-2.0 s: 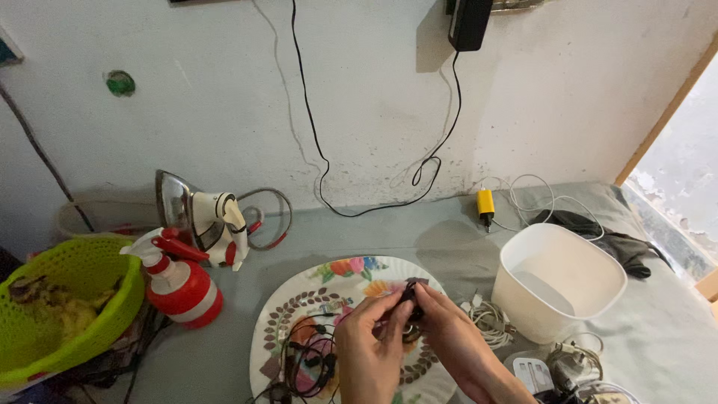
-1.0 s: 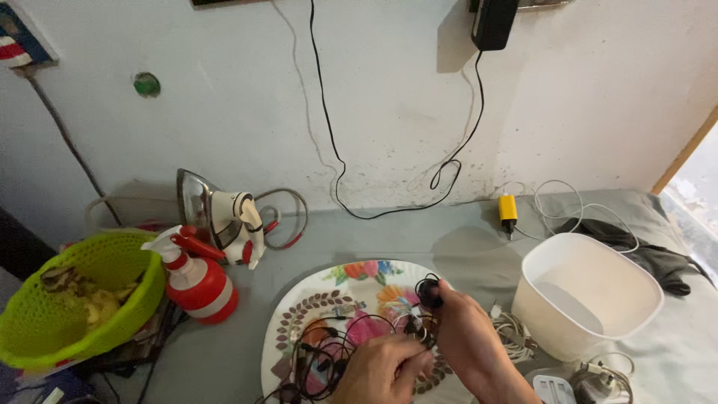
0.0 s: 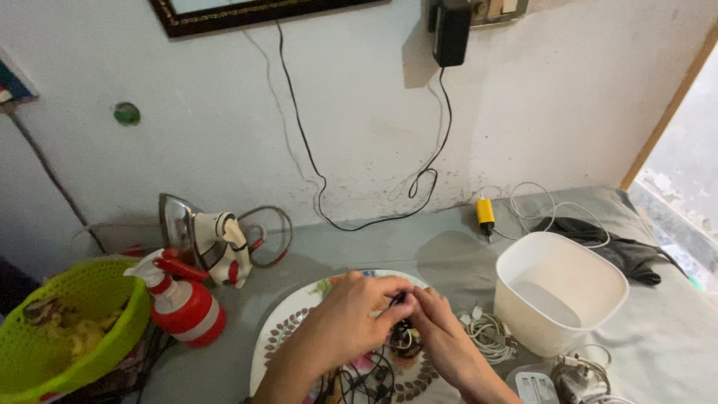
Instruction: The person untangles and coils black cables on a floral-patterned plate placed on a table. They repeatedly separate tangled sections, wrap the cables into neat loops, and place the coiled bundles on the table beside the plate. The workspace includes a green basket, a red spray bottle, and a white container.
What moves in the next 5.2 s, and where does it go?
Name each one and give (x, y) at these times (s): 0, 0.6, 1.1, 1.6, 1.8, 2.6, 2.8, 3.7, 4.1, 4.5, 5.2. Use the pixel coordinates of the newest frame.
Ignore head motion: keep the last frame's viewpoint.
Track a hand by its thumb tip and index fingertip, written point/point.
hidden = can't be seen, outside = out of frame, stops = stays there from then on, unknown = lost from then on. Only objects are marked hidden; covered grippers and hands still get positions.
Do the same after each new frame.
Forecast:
black cable wound in a small coil: (401, 303) (385, 312) (381, 310) (363, 297) (372, 300) (380, 295) (389, 279) (383, 295) (380, 309) (380, 317) (358, 235)
left hand: (405, 307)/(409, 289) (385, 321)/(380, 297) (381, 313)/(378, 300) (364, 290)/(360, 277) (367, 295)/(362, 280) (369, 296)/(362, 280) (392, 342)/(386, 326) (362, 278)/(365, 265) (387, 312)/(387, 291) (392, 320)/(394, 288) (361, 226)/(358, 206)
right hand: (412, 302)/(397, 292) (394, 321)/(392, 324) (390, 312)/(378, 292) (402, 303)/(388, 295) (395, 314)/(389, 283) (388, 300)/(386, 302) (396, 281)/(391, 280) (394, 292)/(392, 287) (385, 313)/(394, 313) (383, 315)/(382, 276) (367, 234)/(377, 239)

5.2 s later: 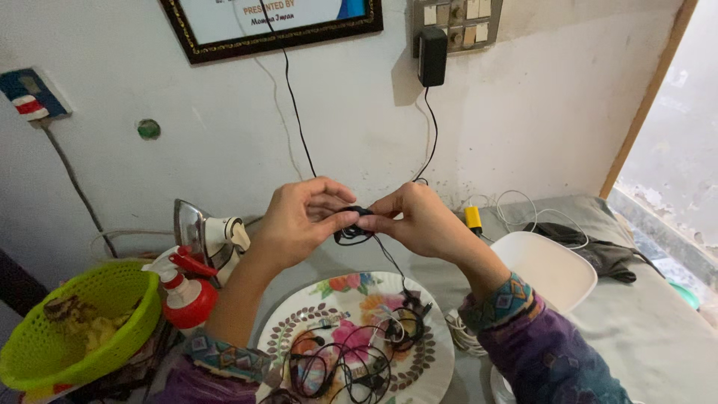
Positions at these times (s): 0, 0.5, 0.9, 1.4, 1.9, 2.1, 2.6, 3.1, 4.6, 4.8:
black cable wound in a small coil: (352, 224) (346, 211) (371, 249) (372, 295) (362, 291) (362, 291) (361, 300) (366, 296) (413, 294) (426, 290)
left hand: (354, 217)/(352, 200) (337, 258)/(372, 286) (325, 256)/(348, 258) (368, 275)/(363, 278) (366, 277)/(375, 266) (366, 279)/(378, 266) (355, 286)/(363, 274) (364, 282)/(358, 274) (434, 355)/(435, 346) (447, 337)/(424, 302)
right hand: (360, 223)/(368, 229) (352, 205)/(362, 221) (377, 244)/(389, 257) (371, 281)/(388, 288) (364, 280)/(376, 291) (365, 281)/(372, 287) (365, 300)/(379, 307) (368, 293)/(369, 290) (430, 286)/(422, 283) (445, 285)/(438, 284)

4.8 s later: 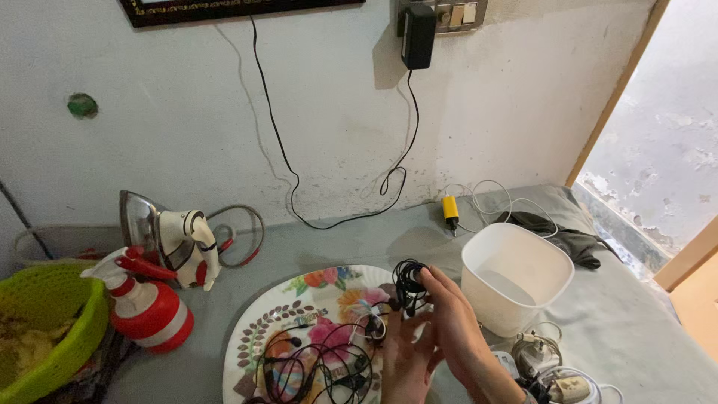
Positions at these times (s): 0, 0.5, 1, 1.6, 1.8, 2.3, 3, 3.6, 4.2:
black cable wound in a small coil: (409, 283) (417, 288) (402, 285) (394, 290) (390, 294) (393, 295) (376, 291) (383, 304) (425, 314)
left hand: (432, 330)/(406, 294) (412, 315)/(410, 312) (408, 308)/(401, 295) (399, 298)/(389, 290) (396, 293)/(391, 271) (392, 293)/(389, 276) (377, 285)/(375, 273) (386, 295)/(388, 284) (423, 302)/(425, 298)
right hand: (430, 278)/(421, 275) (432, 279)/(418, 277) (412, 288)/(410, 297) (411, 290)/(396, 291) (405, 292)/(391, 280) (402, 297)/(405, 295) (398, 292)/(383, 279) (410, 292)/(396, 288) (440, 305)/(433, 298)

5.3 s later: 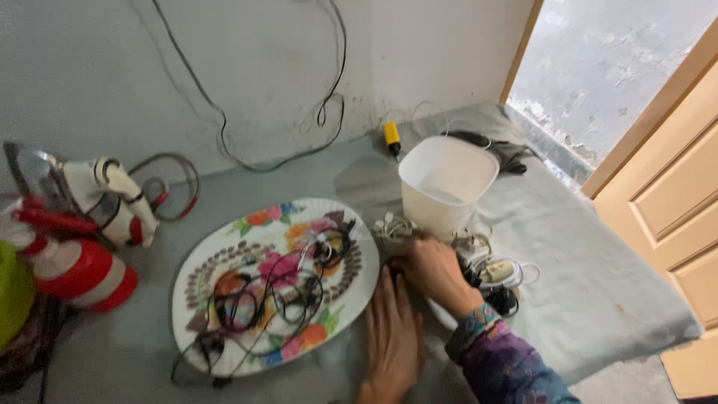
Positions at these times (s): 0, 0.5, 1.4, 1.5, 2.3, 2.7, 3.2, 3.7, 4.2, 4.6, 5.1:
black cable wound in a small coil: (396, 266) (410, 262) (408, 290) stops
long black earphone cable: (261, 305) (261, 305) (261, 305) (261, 305) (182, 234) (132, 158) (121, 139) (115, 108) outside (130, 68) (217, 232)
left hand: (419, 314)/(395, 275) (433, 313)/(401, 272) (318, 306)/(316, 280) (232, 295)/(230, 261) (179, 209)/(198, 198) (96, 160)/(102, 160) outside (43, 77)/(79, 108) outside outside (221, 219)/(226, 208)
right hand: (401, 263)/(399, 257) (416, 273)/(407, 255) (392, 300)/(396, 263) (358, 296)/(365, 257) (183, 246)/(181, 229) (175, 165)/(185, 187) (216, 168)/(223, 191) (198, 144)/(206, 164) (242, 202)/(229, 194) (243, 203)/(241, 202) (244, 198)/(235, 225)

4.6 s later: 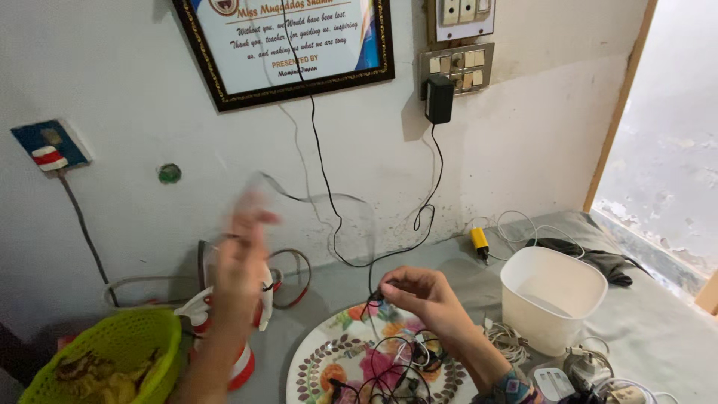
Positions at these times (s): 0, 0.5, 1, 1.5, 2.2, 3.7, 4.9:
long black earphone cable: (337, 199) (361, 314) (360, 300) (348, 289) (349, 298) (361, 301) (348, 310)
left hand: (256, 218)/(259, 189) (365, 302)/(364, 293) (344, 305)/(341, 311) (350, 303)/(345, 287) (326, 292)/(314, 315) (359, 297)/(359, 306) (331, 278)/(339, 293)
right hand: (386, 290)/(380, 288) (384, 286)/(374, 308) (406, 286)/(391, 294) (379, 285)/(351, 305) (432, 304)/(425, 317) (389, 314)/(384, 331) (389, 336)/(395, 343)

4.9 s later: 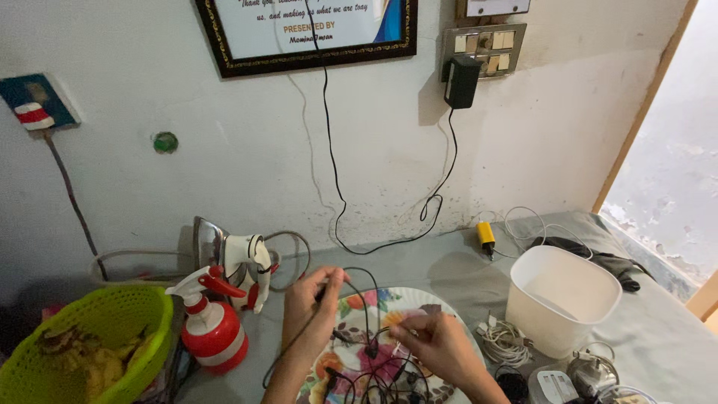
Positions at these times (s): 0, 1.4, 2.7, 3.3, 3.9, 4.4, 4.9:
long black earphone cable: (363, 310) (365, 314) (388, 311) (323, 286) (332, 279) (319, 270) (343, 246)
left hand: (340, 270)/(346, 285) (362, 279)/(372, 294) (292, 288)/(293, 308) (294, 244)/(289, 241) (306, 205)/(317, 209) (313, 179)/(326, 182) (343, 145)/(352, 135)
right hand: (395, 332)/(400, 339) (388, 309)/(365, 331) (597, 288)/(568, 290) (449, 341)/(458, 336) (370, 323)/(361, 342) (367, 352)/(371, 345) (367, 391)/(372, 384)

